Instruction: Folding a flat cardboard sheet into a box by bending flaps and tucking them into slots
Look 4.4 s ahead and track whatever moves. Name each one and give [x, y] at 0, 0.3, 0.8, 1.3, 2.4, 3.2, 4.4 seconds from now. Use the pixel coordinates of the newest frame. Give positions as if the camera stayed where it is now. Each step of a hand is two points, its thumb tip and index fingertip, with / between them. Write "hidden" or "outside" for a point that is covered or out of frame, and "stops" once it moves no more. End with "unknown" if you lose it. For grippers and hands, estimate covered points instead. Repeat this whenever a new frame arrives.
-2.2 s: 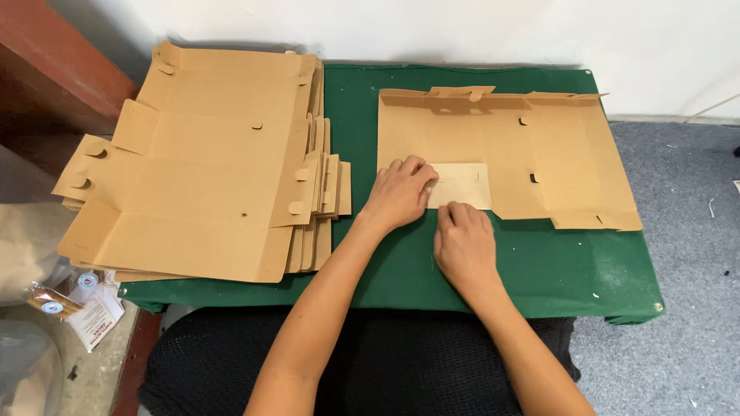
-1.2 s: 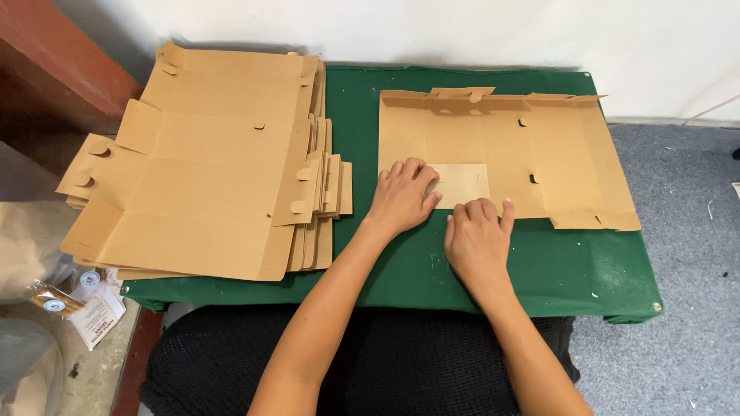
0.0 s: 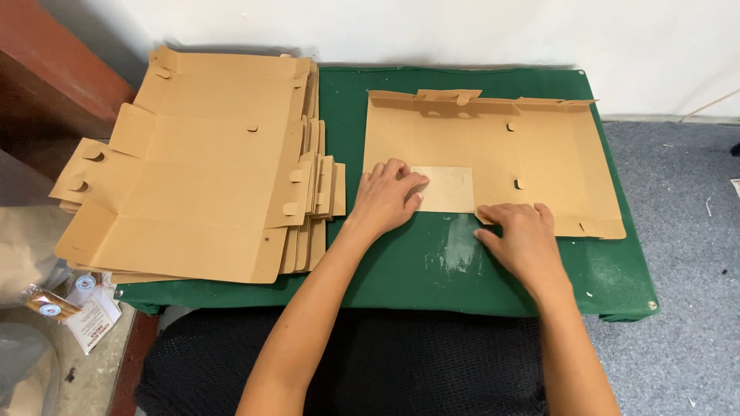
brown cardboard box blank: [491, 161] [491, 161] [489, 158] [489, 159] [490, 159] [489, 158] [470, 162]
left hand: [419, 198]/[422, 186] [421, 200]/[425, 187] [461, 205]/[475, 198] [467, 202]/[474, 200] [469, 202]/[473, 201] [476, 212]/[473, 199] [501, 206]/[511, 200]
right hand: [477, 232]/[479, 212] [501, 210]/[512, 177] [491, 209]/[490, 204] [494, 210]/[502, 205] [482, 214]/[495, 207] [542, 242]/[538, 217] [515, 208]/[517, 207]

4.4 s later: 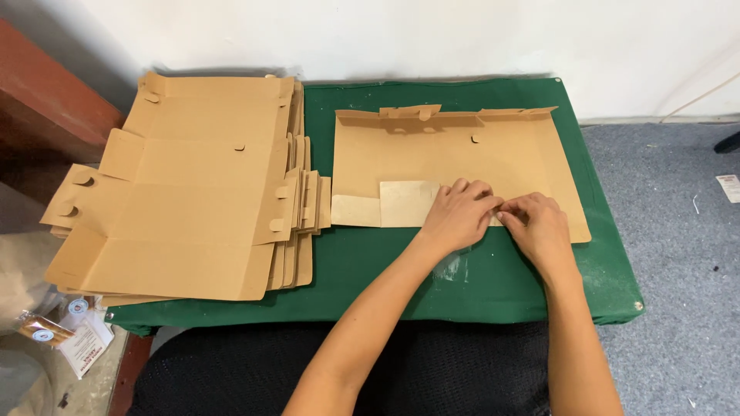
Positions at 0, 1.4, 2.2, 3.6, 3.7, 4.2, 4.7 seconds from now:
right hand: [501, 215]/[504, 213] [518, 222]/[517, 218] [524, 221]/[524, 216] [572, 217]/[573, 217] [568, 220]/[579, 202] [567, 224]/[561, 220] [567, 230]/[562, 222]

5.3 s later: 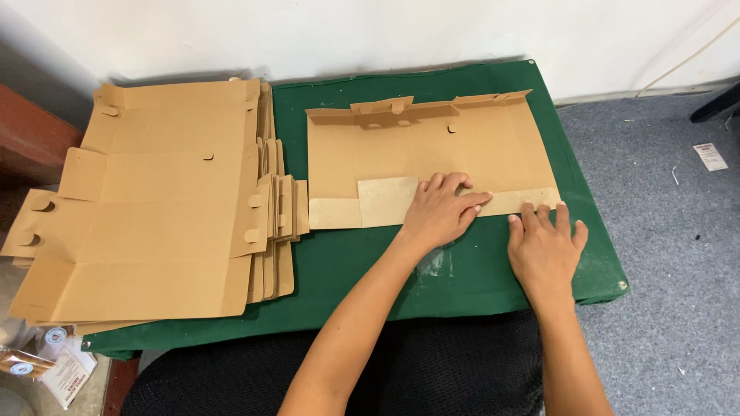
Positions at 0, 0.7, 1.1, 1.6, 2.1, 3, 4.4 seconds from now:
left hand: [477, 210]/[484, 201] [479, 208]/[485, 200] [474, 206]/[486, 200] [472, 214]/[484, 201] [405, 236]/[403, 203] [418, 228]/[428, 208] [379, 216]/[394, 205]
right hand: [513, 214]/[525, 206] [493, 216]/[508, 203] [523, 220]/[525, 200] [479, 219]/[489, 201] [479, 218]/[490, 204] [452, 215]/[478, 193] [427, 211]/[448, 199]

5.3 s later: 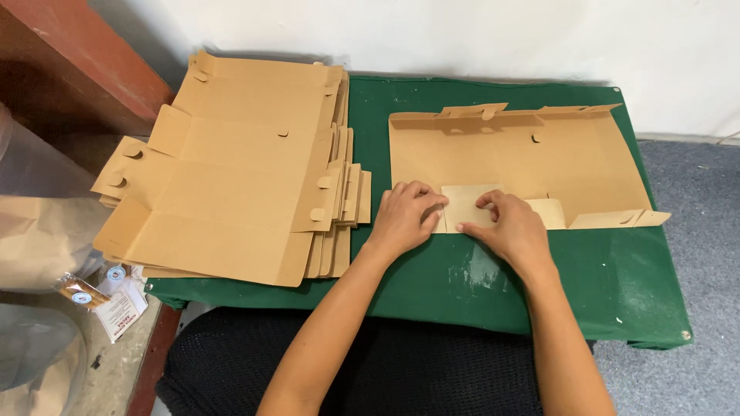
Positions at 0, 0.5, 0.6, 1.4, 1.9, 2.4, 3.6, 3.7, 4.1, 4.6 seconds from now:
brown cardboard box blank: [516, 171] [515, 171] [516, 171] [518, 174] [516, 174] [500, 175] [499, 191] [493, 188] [489, 171] [493, 172]
left hand: [437, 215]/[443, 204] [416, 207]/[439, 200] [417, 205]/[437, 199] [424, 204]/[436, 198] [438, 217]/[440, 207] [459, 219]/[464, 205] [410, 229]/[399, 238] [416, 235]/[403, 248] [436, 228]/[432, 228] [411, 204]/[414, 184]
right hand: [463, 230]/[479, 210] [464, 233]/[477, 218] [456, 234]/[472, 217] [412, 233]/[435, 217] [455, 234]/[483, 213] [485, 232]/[504, 217] [523, 233]/[533, 222] [522, 225]/[531, 214] [518, 206]/[530, 186] [570, 198]/[573, 170]

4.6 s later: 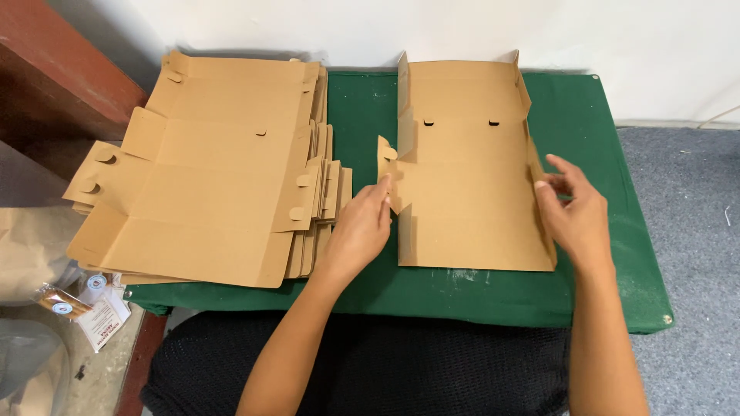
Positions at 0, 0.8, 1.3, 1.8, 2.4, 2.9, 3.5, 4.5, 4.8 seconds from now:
brown cardboard box blank: [468, 163] [469, 167] [469, 167] [469, 167] [468, 155] [472, 152] [470, 151] stops
left hand: [387, 198]/[390, 178] [395, 247]/[375, 177] [397, 243]/[379, 175] [386, 250]/[385, 177] [403, 213]/[388, 175] [407, 201]/[403, 159] [411, 204]/[407, 168] [390, 187]/[396, 172] [395, 188]/[386, 169]
right hand: [545, 186]/[548, 158] [569, 221]/[576, 185] [566, 213]/[572, 184] [555, 223]/[578, 185] [563, 203]/[578, 174] [548, 214]/[579, 169] [436, 192]/[436, 185] [418, 189]/[414, 192] [412, 191]/[408, 196]

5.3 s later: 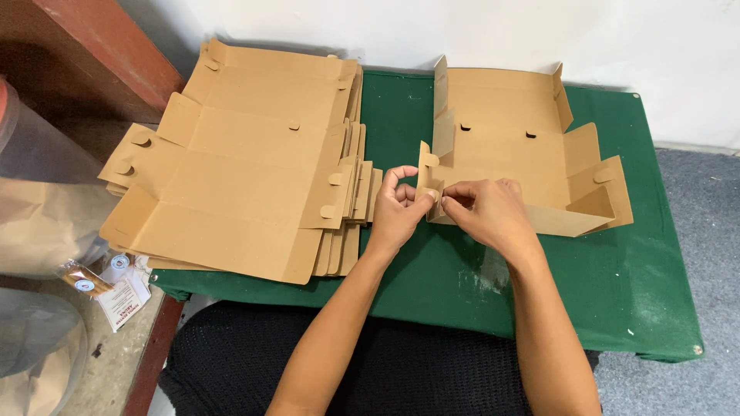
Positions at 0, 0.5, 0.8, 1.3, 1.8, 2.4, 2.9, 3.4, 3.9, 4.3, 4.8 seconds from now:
left hand: [433, 197]/[419, 174] [436, 196]/[424, 174] [434, 196]/[424, 176] [438, 198]/[429, 187] [437, 200]/[427, 186] [439, 197]/[430, 184] [440, 200]/[429, 185] [440, 203]/[430, 187] [434, 201]/[421, 189] stops
right hand: [443, 201]/[437, 202] [443, 203]/[439, 209] [444, 202]/[443, 206] [449, 207]/[449, 212] [450, 198]/[442, 213] [452, 196]/[444, 210] [453, 197]/[444, 180] stops

